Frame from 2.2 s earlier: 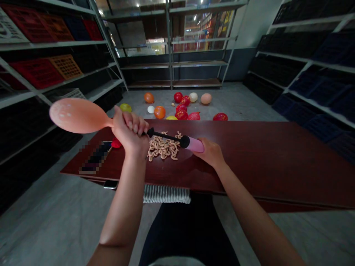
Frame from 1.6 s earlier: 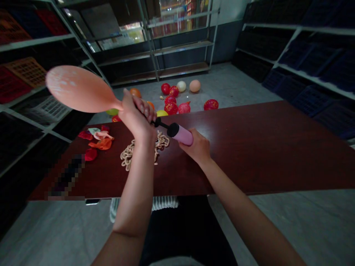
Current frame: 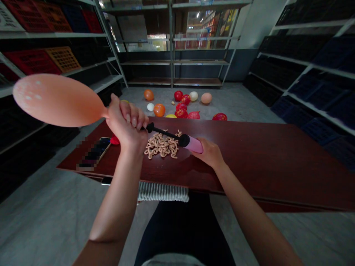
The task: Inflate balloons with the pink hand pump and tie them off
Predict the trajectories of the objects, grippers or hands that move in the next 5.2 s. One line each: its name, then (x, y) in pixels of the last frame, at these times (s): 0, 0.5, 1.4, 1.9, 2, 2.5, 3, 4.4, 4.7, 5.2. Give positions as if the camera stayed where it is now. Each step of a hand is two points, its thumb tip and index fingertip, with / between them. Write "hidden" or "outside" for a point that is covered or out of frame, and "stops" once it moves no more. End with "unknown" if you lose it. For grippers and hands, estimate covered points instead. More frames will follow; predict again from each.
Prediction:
peach balloon: (58, 100) (150, 53) (133, 133) (91, 137) (79, 134) (81, 57) (172, 88) (67, 126) (75, 80) (178, 59)
pink hand pump: (185, 141) (202, 130) (181, 144) (176, 146) (176, 146) (193, 135) (202, 129) (178, 143) (188, 138) (204, 127)
left hand: (114, 90)/(126, 120) (180, 71)/(185, 97) (156, 126)/(159, 137) (124, 125)/(126, 138) (117, 121)/(119, 135) (138, 70)/(151, 99) (194, 92)/(195, 110) (104, 111)/(115, 132) (124, 82)/(135, 109) (199, 82)/(205, 102)
right hand: (191, 150)/(195, 141) (198, 144)/(203, 138) (190, 151)/(193, 144) (191, 153)/(193, 144) (190, 153)/(192, 144) (193, 147)/(199, 139) (199, 141)/(205, 138) (189, 152)/(192, 142) (191, 148)/(196, 139) (198, 141)/(203, 136)

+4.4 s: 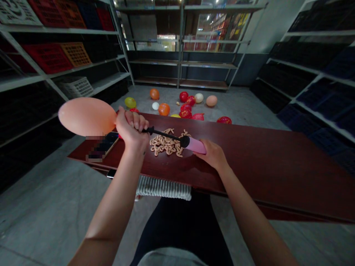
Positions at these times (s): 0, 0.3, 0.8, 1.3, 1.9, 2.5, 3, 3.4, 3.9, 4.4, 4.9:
peach balloon: (87, 117) (104, 74) (195, 61) (166, 98) (49, 98) (19, 76) (128, 118) (145, 117) (150, 108) (139, 111) (151, 108)
pink hand pump: (186, 142) (196, 137) (211, 128) (204, 132) (185, 141) (180, 128) (190, 140) (210, 145) (220, 132) (200, 125) (194, 127)
left hand: (120, 106)/(129, 126) (143, 79)/(151, 105) (212, 83)/(216, 103) (190, 95)/(194, 113) (100, 88)/(120, 119) (79, 63)/(109, 102) (152, 107)/(160, 126) (166, 110)/(170, 123) (163, 99)/(174, 113) (156, 104)/(166, 115) (171, 108)/(176, 118)
right hand: (194, 152)/(197, 142) (197, 148)/(202, 139) (203, 142)/(209, 137) (204, 144)/(209, 137) (197, 149)/(200, 140) (195, 142)/(202, 129) (203, 152)/(209, 143) (223, 159)/(231, 153) (235, 142)/(241, 135) (210, 131)/(214, 125) (201, 134)/(204, 129)

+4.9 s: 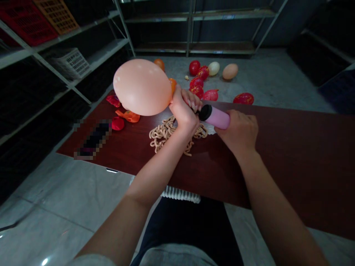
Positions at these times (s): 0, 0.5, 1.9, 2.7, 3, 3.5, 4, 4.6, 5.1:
peach balloon: (143, 87) (133, 91) (130, 89) (113, 96) (108, 95) (109, 97) (130, 91) (119, 91) (105, 95)
pink hand pump: (210, 115) (208, 114) (206, 118) (216, 112) (223, 113) (216, 114) (204, 117) (206, 114) (222, 113)
left hand: (175, 85)/(184, 102) (170, 86)/(175, 104) (172, 85)/(183, 105) (150, 82)/(157, 99) (148, 82)/(154, 100) (147, 81)/(155, 99) (170, 85)/(179, 105) (158, 82)/(167, 101) (147, 81)/(154, 99)
right hand: (218, 123)/(224, 116) (220, 122)/(224, 114) (212, 126)/(219, 124) (235, 119)/(239, 110) (241, 118)/(247, 110) (231, 122)/(236, 115) (211, 126)/(218, 121) (220, 121)/(223, 113) (240, 119)/(245, 110)

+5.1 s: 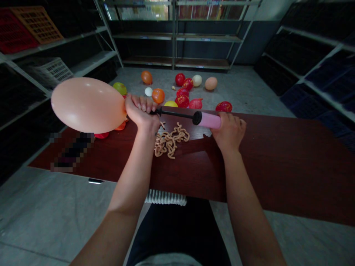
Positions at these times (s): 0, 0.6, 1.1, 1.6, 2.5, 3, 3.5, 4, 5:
peach balloon: (89, 105) (89, 107) (101, 100) (111, 99) (92, 100) (98, 98) (108, 95) (105, 96) (83, 100)
pink hand pump: (198, 118) (198, 119) (188, 123) (183, 122) (192, 121) (188, 122) (185, 123) (184, 121) (196, 120)
left hand: (130, 92)/(136, 107) (125, 91)/(137, 107) (136, 91)/(150, 109) (150, 94)/(157, 111) (130, 88)/(148, 109) (134, 90)/(151, 108) (148, 93)/(160, 110) (151, 94)/(156, 110) (131, 90)/(145, 108)
right hand: (215, 124)/(218, 115) (212, 125)/(216, 119) (198, 131)/(203, 125) (192, 131)/(198, 125) (205, 128)/(209, 120) (199, 131)/(203, 123) (192, 133)/(197, 126) (192, 129)/(199, 122) (208, 126)/(211, 119)

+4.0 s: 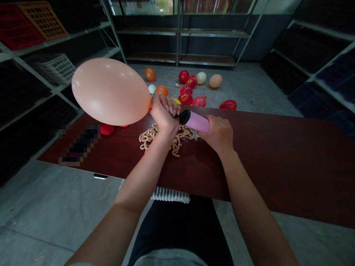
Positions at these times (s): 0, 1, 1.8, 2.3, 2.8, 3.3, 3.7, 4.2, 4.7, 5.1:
peach balloon: (112, 92) (90, 95) (106, 86) (113, 90) (104, 92) (85, 93) (79, 90) (107, 84) (100, 85) (91, 87)
pink hand pump: (190, 119) (202, 118) (191, 120) (191, 121) (195, 119) (203, 118) (199, 118) (190, 121) (191, 120) (195, 119)
left hand: (157, 91)/(162, 107) (138, 86)/(151, 105) (147, 89)/(165, 106) (155, 91)/(167, 105) (150, 89)/(162, 106) (132, 85)/(150, 106) (134, 83)/(147, 103) (153, 85)/(167, 108) (150, 86)/(166, 107) (141, 85)/(161, 107)
right hand: (197, 127)/(204, 120) (213, 124)/(217, 118) (196, 131)/(203, 124) (196, 129)/(204, 122) (204, 127)/(209, 119) (213, 125)/(217, 118) (208, 125)/(214, 119) (196, 131)/(203, 126) (196, 128)/(203, 121) (204, 126)/(208, 118)

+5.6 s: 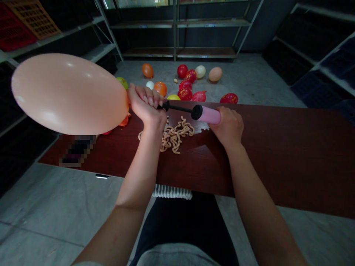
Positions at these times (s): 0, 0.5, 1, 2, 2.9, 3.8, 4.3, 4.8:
peach balloon: (70, 95) (86, 88) (101, 85) (74, 89) (95, 82) (93, 83) (67, 92) (78, 95)
pink hand pump: (198, 112) (192, 114) (188, 115) (199, 114) (192, 116) (191, 116) (198, 113) (198, 113)
left hand: (121, 76)/(144, 99) (131, 76)/(151, 101) (140, 82)/(159, 103) (126, 85)/(151, 99) (141, 83)/(163, 101) (141, 82)/(163, 102) (122, 78)/(146, 100) (125, 78)/(147, 102)
right hand: (212, 119)/(215, 112) (203, 122)/(207, 114) (197, 123)/(202, 117) (208, 120)/(215, 113) (198, 126)/(205, 120) (196, 125)/(204, 117) (211, 119)/(216, 113) (209, 121)/(214, 114)

